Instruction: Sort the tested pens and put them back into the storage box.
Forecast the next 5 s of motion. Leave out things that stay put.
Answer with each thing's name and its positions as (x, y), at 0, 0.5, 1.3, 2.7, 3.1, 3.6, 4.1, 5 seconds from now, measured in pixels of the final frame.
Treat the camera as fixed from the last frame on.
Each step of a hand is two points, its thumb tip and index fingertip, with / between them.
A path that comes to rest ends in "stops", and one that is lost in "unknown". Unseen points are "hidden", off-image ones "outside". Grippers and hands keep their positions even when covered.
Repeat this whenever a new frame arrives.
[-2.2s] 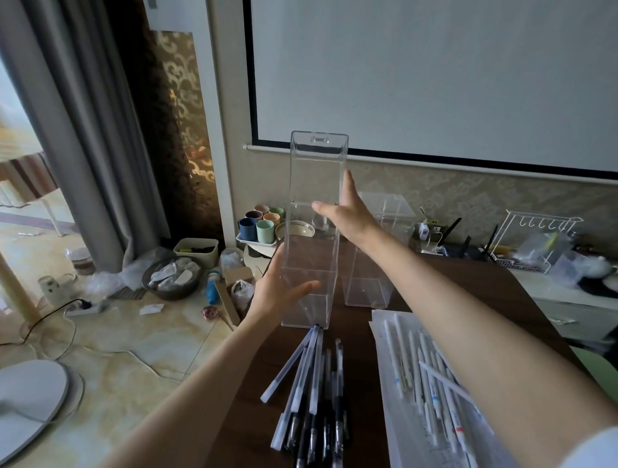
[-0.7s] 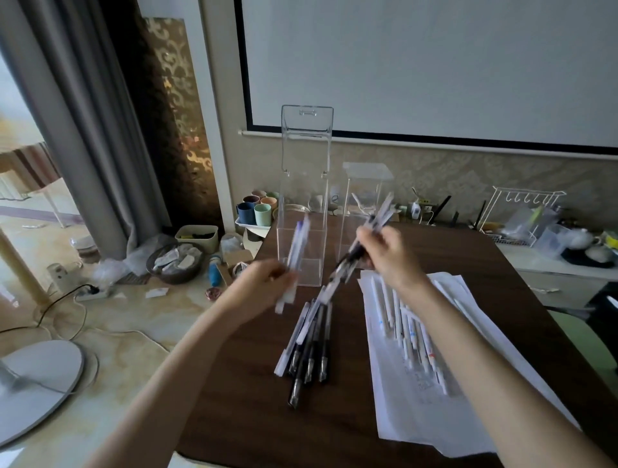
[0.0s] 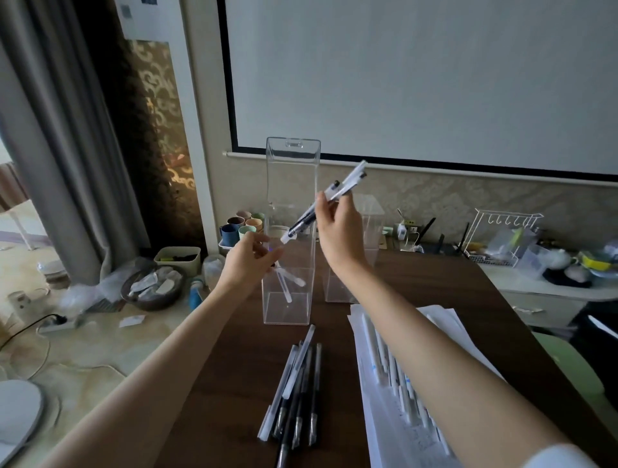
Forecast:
bunch of clear pens: (281, 274) (282, 291) (282, 291) hidden hidden hidden hidden hidden
bunch of black and clear pens: (324, 202) (294, 280) (294, 280) hidden hidden hidden hidden hidden
bunch of black and clear pens: (289, 391) (289, 391) (257, 373) (286, 229) (279, 275) stops
bunch of black pens: (311, 396) (311, 396) (305, 387) (343, 215) (299, 260) (299, 273) (300, 258) (298, 282)
left hand: (283, 246)/(270, 237) (282, 333)/(266, 331) (277, 353)/(271, 365) (302, 213)/(284, 215) (274, 237)/(251, 231) (306, 285)/(267, 243) (296, 293)/(265, 245) (293, 294)/(265, 248)
right hand: (320, 195)/(323, 201) (323, 311)/(332, 324) (291, 367)/(312, 363) (342, 206)/(344, 213) (298, 235)/(311, 248) (325, 223)/(318, 219) (298, 228)/(302, 220) (288, 165)/(302, 179)

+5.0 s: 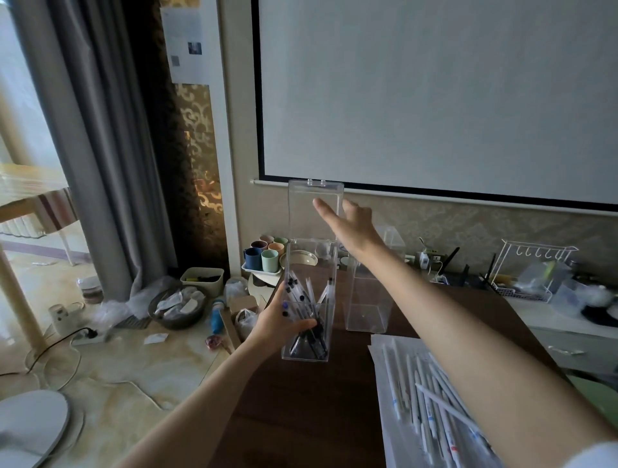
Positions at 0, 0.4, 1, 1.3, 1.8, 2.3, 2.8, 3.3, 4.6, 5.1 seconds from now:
clear plastic lidded box: (310, 304) (309, 303) (306, 277) (306, 268) stops
clear plastic lidded box: (373, 282) (373, 282) (373, 282) (373, 282) (374, 278) (366, 286) (333, 320) (321, 329) (315, 327) (316, 325)
bunch of white pens: (413, 394) (413, 394) (413, 394) (413, 394) (413, 394) (413, 394) (413, 394) (413, 394) (413, 394) (395, 378)
stack of white paper sheets: (444, 415) (444, 415) (444, 415) (444, 415) (444, 415) (444, 415) (444, 415) (444, 415) outside (492, 459)
left hand: (314, 321)/(289, 274) (317, 322)/(295, 284) (313, 299)/(297, 268) (312, 291)/(284, 263) (306, 349)/(284, 328) (338, 346)/(317, 315) (343, 351)/(300, 291) (323, 357)/(302, 305) (327, 380)/(296, 342) (325, 374)/(297, 336)
right hand: (314, 200)/(326, 211) (312, 301)/(339, 257) (314, 289)/(331, 271) (317, 287)/(329, 283) (370, 269)/(404, 245) (363, 290)/(384, 260) (343, 326)/(363, 283) (320, 330)/(341, 295) (398, 450)/(404, 395) (384, 385)/(392, 360)

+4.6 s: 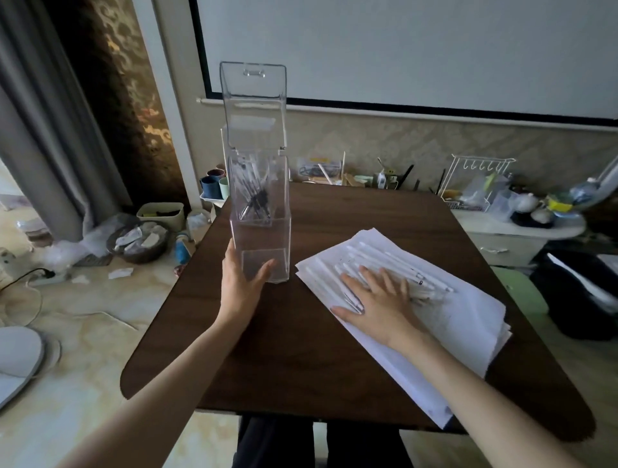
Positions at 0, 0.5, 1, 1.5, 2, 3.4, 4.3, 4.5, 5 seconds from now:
bunch of white pens: (350, 287) (339, 264) (336, 257) (345, 150) (264, 163) (266, 240) stops
bunch of white pens: (406, 266) (406, 266) (406, 266) (406, 266) (406, 266) (380, 246) (344, 151) (325, 115) (251, 181)
white pen: hidden hidden hidden (306, 254) (306, 254) (322, 257) (269, 181) (262, 222) hidden
stack of white paper sheets: (410, 314) (407, 306) (401, 301) stops
left hand: (272, 262)/(243, 234) (271, 257)/(243, 229) (270, 255)/(241, 226) (282, 223)/(240, 182) (278, 228)/(239, 191) (325, 254)/(315, 251) (273, 171)/(259, 148) (270, 193)/(225, 157) (270, 240)/(233, 201)
right hand: (333, 306)/(342, 270) (326, 265)/(333, 246) (330, 253)/(336, 257) (334, 134)/(338, 137) (247, 165)/(259, 154) (378, 252)/(386, 260) (332, 152)/(326, 175) (309, 118)/(304, 126) (249, 179)/(256, 156)

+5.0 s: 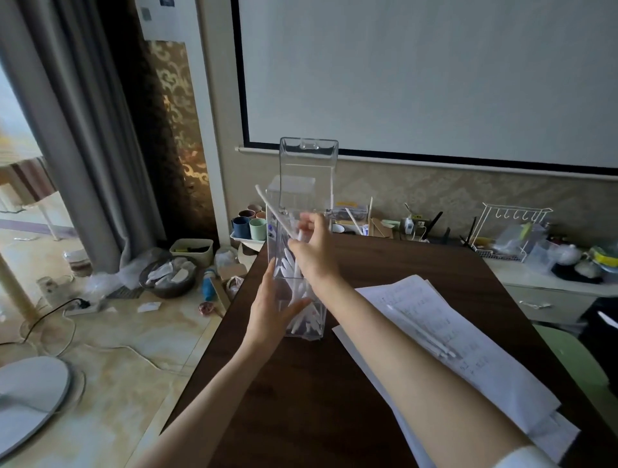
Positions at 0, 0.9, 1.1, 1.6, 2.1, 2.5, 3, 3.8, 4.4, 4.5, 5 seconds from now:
clear plastic lidded box: (303, 277) (301, 276) (301, 276) (301, 276) (303, 277) (303, 277) (301, 276) (303, 273) (331, 252) (332, 251) (333, 230)
bunch of white pens: (293, 241) (302, 291) (302, 291) hidden hidden hidden hidden hidden hidden hidden hidden
bunch of white pens: (422, 332) (398, 341) (401, 334) (388, 274) (315, 215) (305, 288) (305, 288) hidden hidden hidden hidden
left hand: (308, 301)/(273, 258) (395, 384)/(361, 324) (394, 384)/(360, 325) (324, 290)/(271, 247) (314, 292)/(275, 242) (318, 290)/(275, 237) (318, 291)/(275, 237) (300, 314)/(285, 256) (299, 238)/(258, 209) (301, 234)/(267, 210) (295, 232)/(273, 213)
right hand: (291, 240)/(298, 218) (384, 354)/(401, 318) (390, 343)/(400, 328) (363, 250)/(369, 256) (311, 192)/(313, 194) (307, 227)/(301, 216) (330, 145)/(336, 188) (288, 297)/(325, 245) (335, 278)/(351, 256) (335, 278)/(350, 259) (337, 251)/(347, 241)

